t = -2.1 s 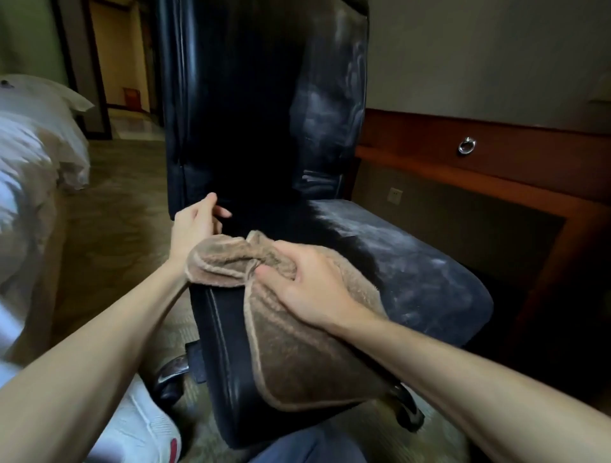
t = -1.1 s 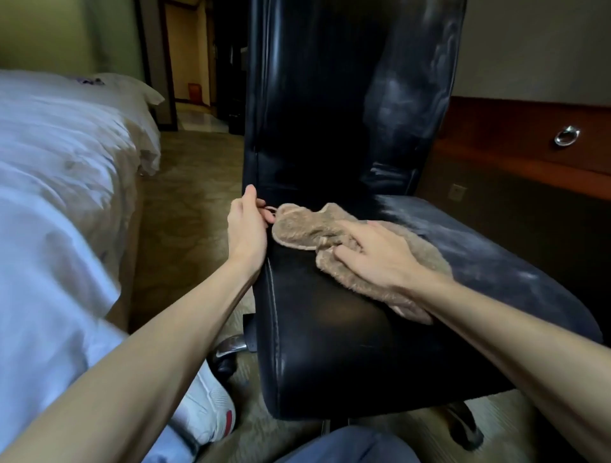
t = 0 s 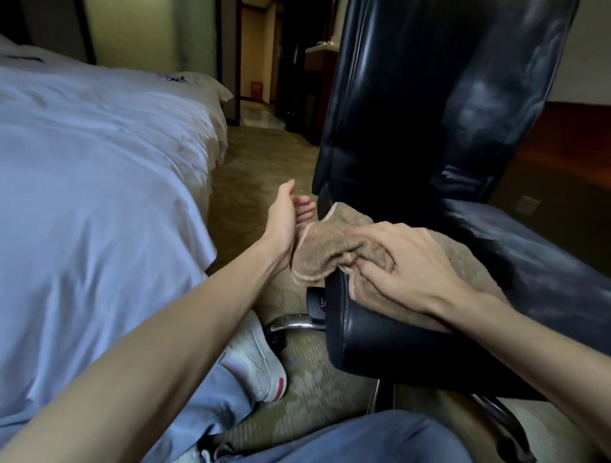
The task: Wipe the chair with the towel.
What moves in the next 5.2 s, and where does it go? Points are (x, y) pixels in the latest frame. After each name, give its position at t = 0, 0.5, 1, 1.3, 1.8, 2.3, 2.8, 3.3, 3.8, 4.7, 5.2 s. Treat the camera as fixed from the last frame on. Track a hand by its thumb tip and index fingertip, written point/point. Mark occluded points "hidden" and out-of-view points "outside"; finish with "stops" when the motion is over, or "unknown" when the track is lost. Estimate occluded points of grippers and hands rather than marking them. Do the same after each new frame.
brown towel: (353, 253) (456, 265) (443, 308) (406, 278) (531, 287) (383, 334) (454, 348) (373, 296) (388, 269) (504, 339) (446, 337)
black leather swivel office chair: (425, 210) (442, 212) (477, 254) (481, 251) (485, 225) (486, 243) (480, 243) (450, 255) (513, 256) (491, 234) (510, 253)
left hand: (294, 184)/(313, 203) (384, 193)/(372, 222) (349, 184)/(351, 212) (315, 186)/(320, 212) (333, 217)/(312, 218) (299, 226)/(296, 223) (294, 203)/(312, 229) (251, 209)/(318, 242) (266, 180)/(298, 197) (346, 206)/(336, 211) (358, 200)/(363, 205)
right hand: (357, 262)/(346, 235) (474, 276)/(471, 246) (341, 325)/(361, 273) (328, 327)/(336, 265) (522, 290)/(524, 271) (345, 285)/(355, 241) (437, 367)/(447, 302) (293, 305)/(289, 252) (348, 223)/(363, 162) (478, 307)/(478, 262) (410, 288)/(406, 242)

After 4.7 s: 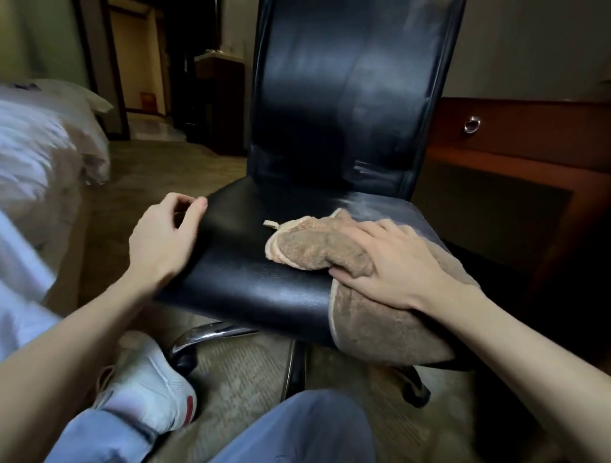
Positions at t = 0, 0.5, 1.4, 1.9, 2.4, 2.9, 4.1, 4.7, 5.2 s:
brown towel: (358, 291) (313, 303) (303, 275) (326, 358) (246, 295) (312, 314) (360, 283) (183, 333) (303, 298)
black leather swivel office chair: (329, 200) (343, 211) (346, 205) (345, 220) (356, 228) (356, 227) (386, 210) (379, 215) (373, 219)
left hand: (199, 195)/(200, 204) (206, 186)/(223, 194) (207, 202)/(222, 202) (197, 196)/(232, 208) (196, 178)/(232, 215) (215, 198)/(234, 218) (219, 226)/(202, 212) unknown
right hand: (331, 268)/(333, 229) (273, 265)/(267, 222) (263, 246)/(263, 219) (318, 372)/(305, 344) (200, 357)/(196, 321) (238, 401)/(229, 360) (369, 270)/(369, 240) (182, 304)/(164, 287) (322, 278)/(309, 256)

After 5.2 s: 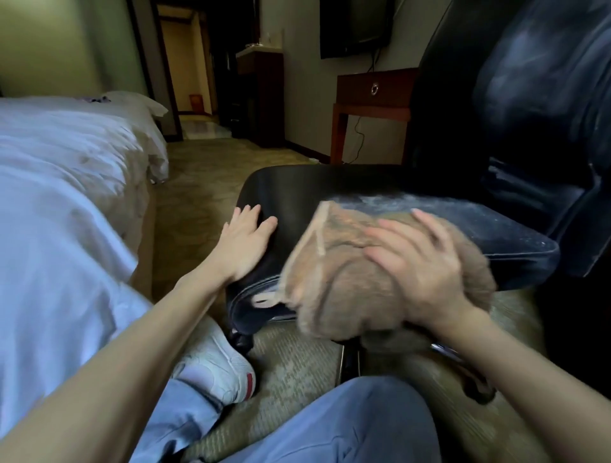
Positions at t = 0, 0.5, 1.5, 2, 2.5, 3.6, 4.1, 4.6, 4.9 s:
brown towel: (363, 282) (432, 277) (460, 278) (494, 266) (342, 254) (343, 233) (368, 232) (359, 210) (375, 230)
black leather swivel office chair: (434, 200) (418, 194) (442, 192) (425, 197) (425, 201) (408, 183) (442, 168) (415, 175) (445, 178)
left hand: (270, 219)/(258, 205) (267, 221)/(255, 207) (264, 223)/(253, 219) (262, 213)/(248, 210) (250, 206)/(260, 220) (235, 202)/(238, 207) (209, 191)/(233, 204) (288, 169)/(292, 183) (287, 174)/(273, 176)
right hand: (382, 262)/(368, 239) (434, 271)/(434, 236) (459, 270)/(460, 228) (491, 241)/(495, 203) (323, 240)/(349, 214) (293, 203)/(301, 188) (335, 191)/(316, 179) (313, 184)/(330, 167) (324, 205)/(329, 203)

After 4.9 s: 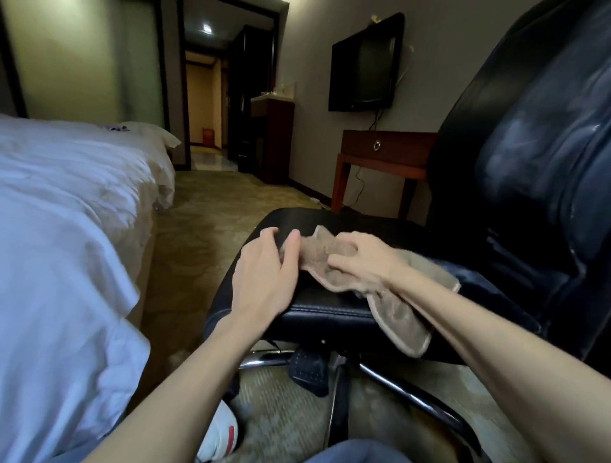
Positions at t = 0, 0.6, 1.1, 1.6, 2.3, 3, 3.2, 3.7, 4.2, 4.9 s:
brown towel: (372, 288) (391, 233) (364, 254) (363, 293) (377, 249) (367, 340) (388, 324) (422, 279) (412, 296) (440, 285)
black leather swivel office chair: (439, 248) (452, 282) (384, 286) (439, 258) (407, 282) (443, 259) (441, 246) (432, 321) (450, 248) (390, 272)
left hand: (295, 231)/(280, 229) (261, 221)/(268, 234) (265, 227)/(261, 229) (267, 224)/(253, 234) (325, 243)/(312, 243) (295, 212)/(294, 229) (299, 218)/(296, 234) (308, 228)/(299, 236) (302, 238)/(303, 240) (305, 235)/(304, 242)
right hand: (325, 260)/(330, 258) (365, 207)/(361, 183) (351, 242)/(358, 235) (355, 270)/(375, 288) (364, 230)/(387, 223) (353, 303)/(357, 310) (380, 298)/(363, 282) (402, 251)/(391, 250) (391, 274)/(401, 263) (378, 242)/(408, 215)

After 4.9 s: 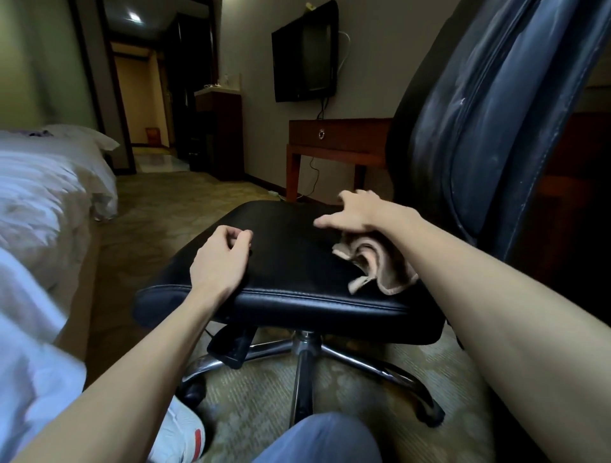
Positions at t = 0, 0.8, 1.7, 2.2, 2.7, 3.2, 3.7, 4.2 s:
brown towel: (377, 260) (358, 286) (313, 338) (347, 307) (366, 255) (298, 271) (288, 255) (348, 253)
black leather swivel office chair: (329, 253) (307, 252) (373, 237) (372, 234) (325, 235) (374, 247) (365, 232) (302, 247)
left hand: (242, 228)/(244, 235) (255, 254)/(248, 250) (246, 258)/(245, 248) (258, 268)/(250, 256) (233, 239)/(239, 255) (224, 262)/(208, 246) (161, 248)/(155, 241) (143, 251)/(140, 257)
right hand: (316, 226)/(344, 197) (337, 212)/(347, 222) (274, 293)/(282, 265) (313, 273)/(313, 243) (343, 243)/(367, 224) (281, 248)/(284, 224) (294, 223)/(285, 216) (344, 252)/(335, 231)

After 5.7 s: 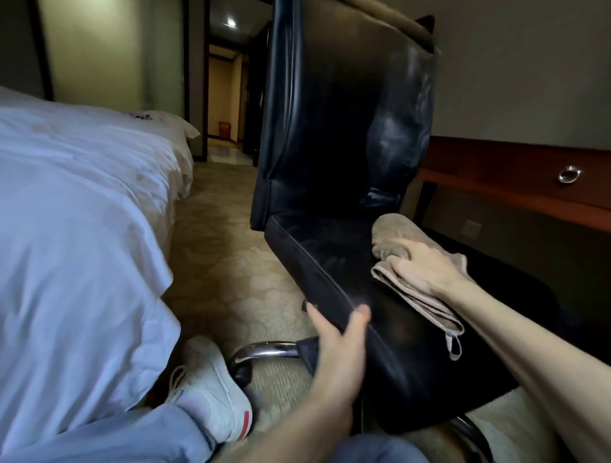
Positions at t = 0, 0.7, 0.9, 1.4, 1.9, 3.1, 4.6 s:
brown towel: (406, 272) (439, 246) (424, 266) (317, 283) (351, 251) (262, 170) (409, 235)
black leather swivel office chair: (358, 243) (343, 248) (342, 243) (375, 245) (328, 281) (317, 275) (361, 270)
left hand: (367, 305)/(319, 288) (213, 234)/(210, 235) (223, 213)/(238, 217) (247, 253)/(245, 239) (275, 272)/(243, 245) (225, 266)/(229, 243) (422, 372)/(396, 297)
right hand: (385, 256)/(383, 242) (458, 209)/(464, 208) (402, 239)/(425, 239) (285, 249)/(296, 232) (343, 233)/(340, 216) (267, 188)/(262, 155) (430, 207)/(425, 201)

